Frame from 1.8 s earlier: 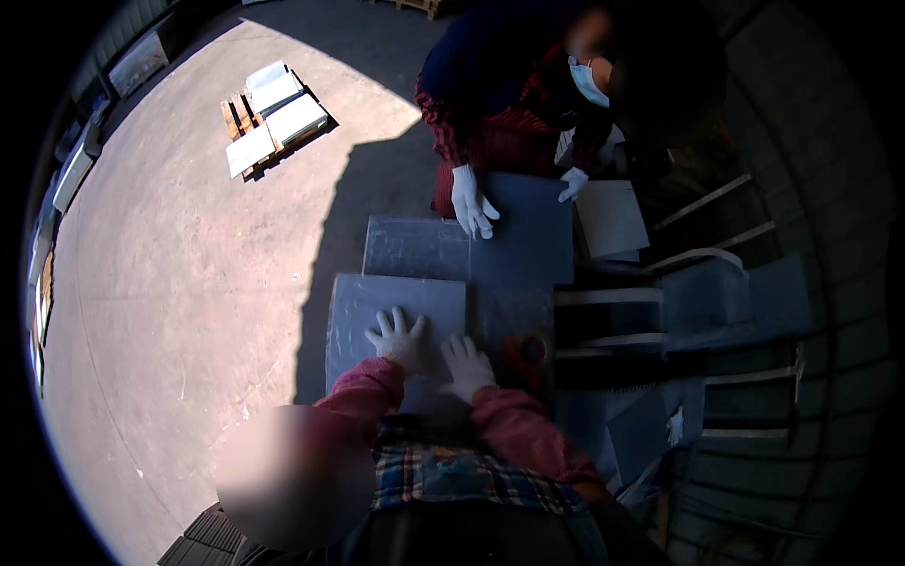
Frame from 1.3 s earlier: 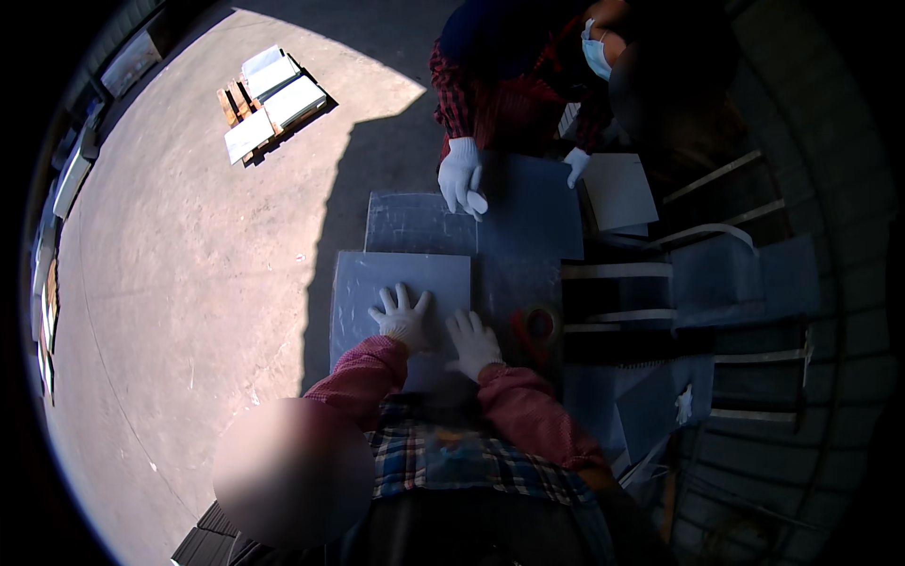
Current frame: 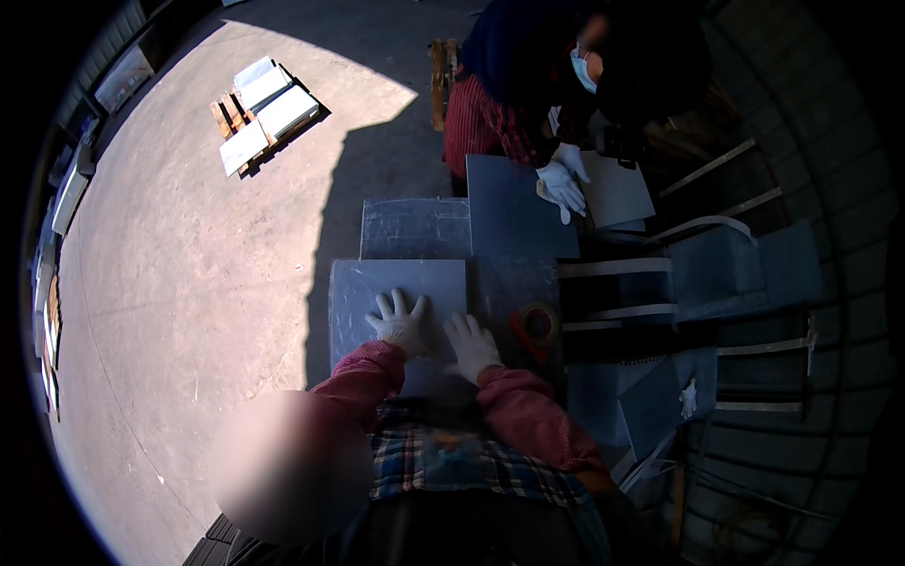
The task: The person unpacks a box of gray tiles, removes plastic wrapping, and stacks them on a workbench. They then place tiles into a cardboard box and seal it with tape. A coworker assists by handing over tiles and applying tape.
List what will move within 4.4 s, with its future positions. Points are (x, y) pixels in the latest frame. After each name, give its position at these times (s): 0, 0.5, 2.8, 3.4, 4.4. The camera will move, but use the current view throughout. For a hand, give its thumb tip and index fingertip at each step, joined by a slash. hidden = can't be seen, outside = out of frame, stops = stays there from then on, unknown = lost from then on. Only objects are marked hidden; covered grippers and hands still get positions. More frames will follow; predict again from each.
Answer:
right hand: (450, 369)/(449, 323) (449, 370)/(448, 325) (453, 363)/(449, 323) (457, 370)/(454, 307) (462, 363)/(455, 305)

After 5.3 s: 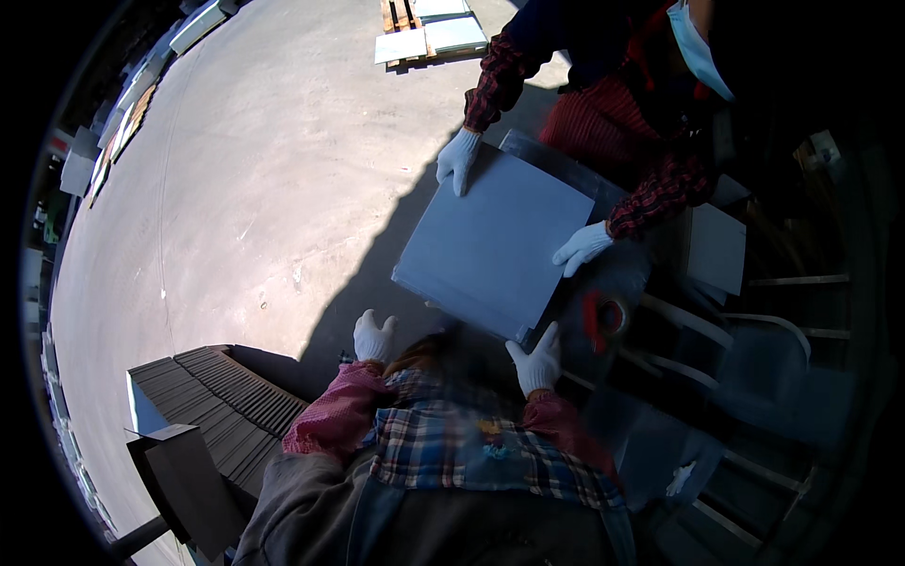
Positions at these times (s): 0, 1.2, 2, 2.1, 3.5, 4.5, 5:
stack of gray tiles: (489, 243) (488, 247) (550, 260) (584, 272) (572, 300) (582, 308) (621, 263)
left hand: (395, 319)/(373, 309) (439, 249)/(441, 255) (535, 304)/(498, 261) (577, 328)/(540, 278) (557, 314)/(608, 320) (562, 315)/(615, 324) (570, 322)/(610, 322)
right hand: (510, 344)/(555, 323) (490, 326)/(538, 319) (488, 336)/(542, 319) (498, 347)/(560, 322) (571, 374)/(571, 349) (572, 369)/(565, 342) (569, 352)/(603, 353)

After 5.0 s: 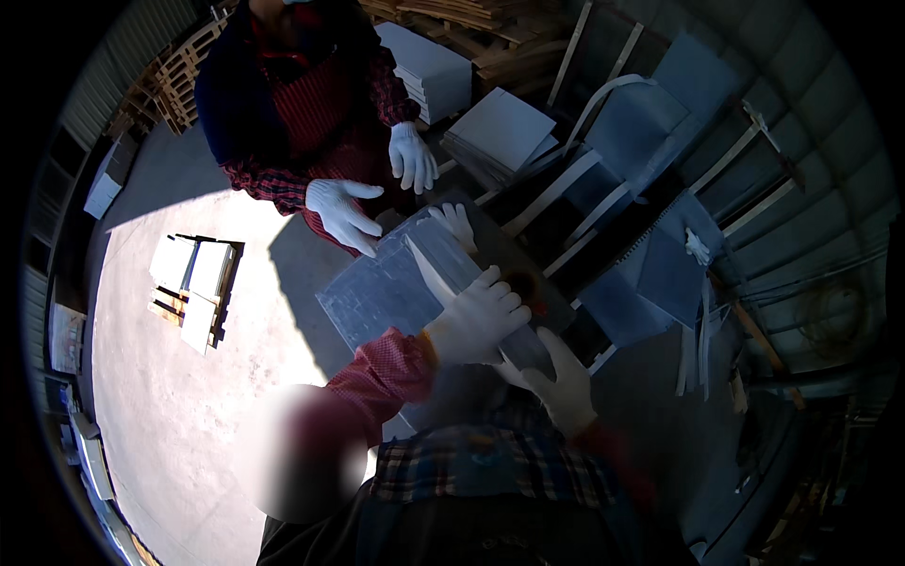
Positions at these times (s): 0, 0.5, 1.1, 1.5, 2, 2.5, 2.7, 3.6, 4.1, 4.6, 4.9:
stack of gray tiles: (471, 297) (467, 303) (466, 308) (469, 307) (468, 317) (474, 324) (455, 295) (456, 288) (456, 288) (451, 291) (445, 295)
left hand: (503, 353)/(519, 319) (501, 329)/(506, 282) (419, 220)/(432, 222) (417, 222)/(430, 226) (420, 222)/(433, 226) (467, 249)/(453, 225) (541, 354)/(539, 315) (556, 349)/(535, 332) (554, 353)/(530, 331) (515, 376)/(526, 342) (518, 361)/(524, 350)
right hand: (528, 370)/(544, 331) (505, 377)/(538, 331) (497, 376)/(526, 345) (497, 377)/(527, 343) (497, 379)/(532, 334) (501, 374)/(532, 332) (500, 378)/(515, 355) (498, 373)/(523, 355) (516, 395)/(532, 366) (517, 396)/(515, 391) (525, 379)/(523, 374)

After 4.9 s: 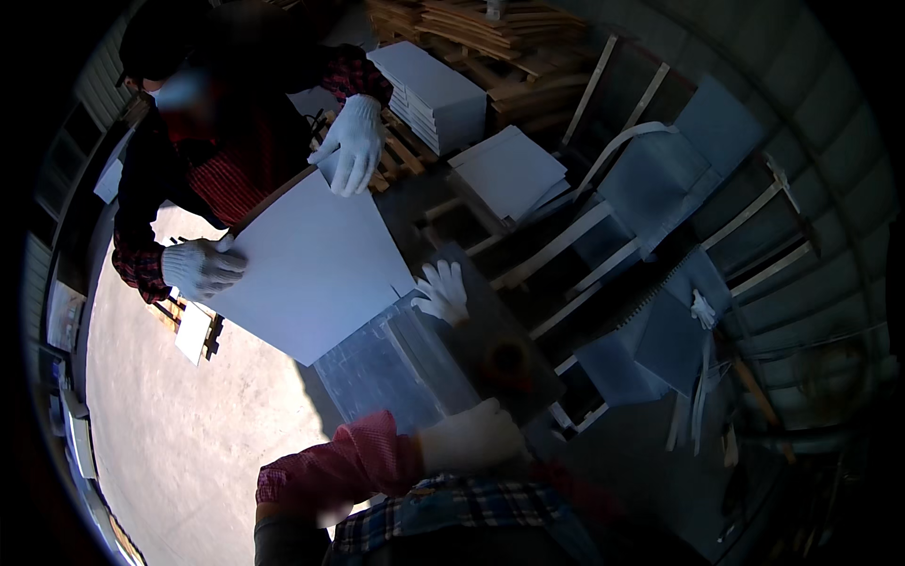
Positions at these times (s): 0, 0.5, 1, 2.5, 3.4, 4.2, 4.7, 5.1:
stack of gray tiles: (431, 365) (429, 362) (431, 344) (428, 360) (426, 355) (432, 355) (428, 354) (426, 381)
left hand: (496, 454)/(504, 443) (491, 440)/(499, 434) (482, 432)/(487, 417) (469, 449)/(501, 405) (470, 446)/(503, 398) (476, 446)/(508, 398) (470, 439)/(497, 402) (467, 472)/(471, 445)
right hand: (508, 448)/(507, 442) (503, 454)/(502, 450) (476, 436)/(475, 429) (453, 427)/(492, 397) (459, 427)/(499, 398) (476, 423)/(490, 405) (460, 424)/(497, 398) (462, 435)/(494, 403)

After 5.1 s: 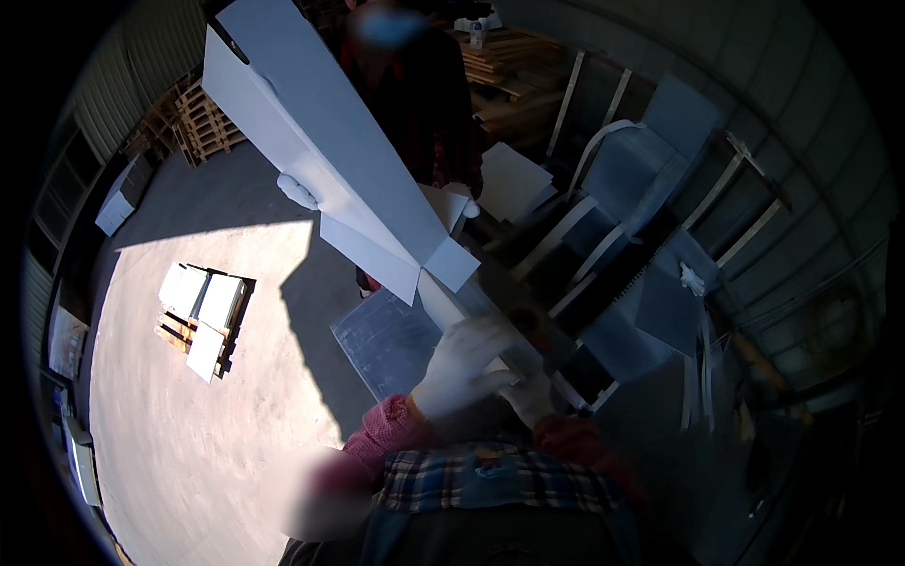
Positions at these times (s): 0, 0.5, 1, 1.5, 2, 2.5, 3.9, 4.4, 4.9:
stack of gray tiles: (464, 314) (498, 344) (524, 370) (538, 374) hidden hidden hidden hidden hidden
white cardboard box: (337, 153) (337, 153) (494, 224) (519, 249) (489, 273) (475, 314) (476, 315) (464, 308) (475, 317)
left hand: (510, 374)/(513, 338) (391, 212)/(304, 146) (527, 145)/(480, 45) (577, 317)/(575, 244) (545, 338)/(536, 303) (504, 371)/(500, 362) (536, 352)/(532, 334) (538, 343)/(534, 330) (497, 296)/(487, 259)
right hand: (494, 378)/(519, 349) (494, 375)/(523, 349) (494, 374)/(506, 362) (491, 379)/(499, 357) (542, 373)/(524, 355) (528, 384)/(530, 357) (535, 357)/(545, 327) (504, 377)/(544, 333) (506, 372)/(542, 341)

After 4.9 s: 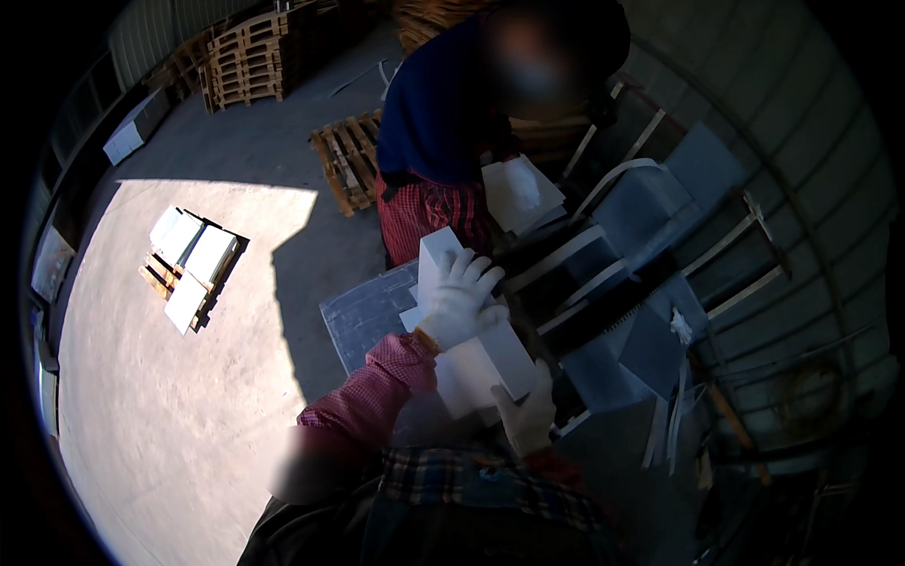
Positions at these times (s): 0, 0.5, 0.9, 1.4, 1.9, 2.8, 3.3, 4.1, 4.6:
white cardboard box: (471, 325) (477, 329) (474, 331) (482, 331) (509, 324) (490, 324) (486, 326) (479, 328) (476, 333)
left hand: (502, 312)/(499, 273) (463, 262)/(438, 247) (461, 267)/(438, 247) (470, 261)/(442, 241) (500, 253)/(469, 238) (475, 255)/(454, 242) (469, 258)/(448, 241) (460, 260)/(440, 241) (456, 262)/(437, 245)
right hand: (497, 389)/(537, 363) (494, 389)/(545, 362) (481, 395)/(510, 375) (491, 391)/(517, 374) (515, 383)/(535, 368) (498, 390)/(522, 371) (493, 392)/(517, 374) (485, 395)/(512, 376) (482, 396)/(505, 378)

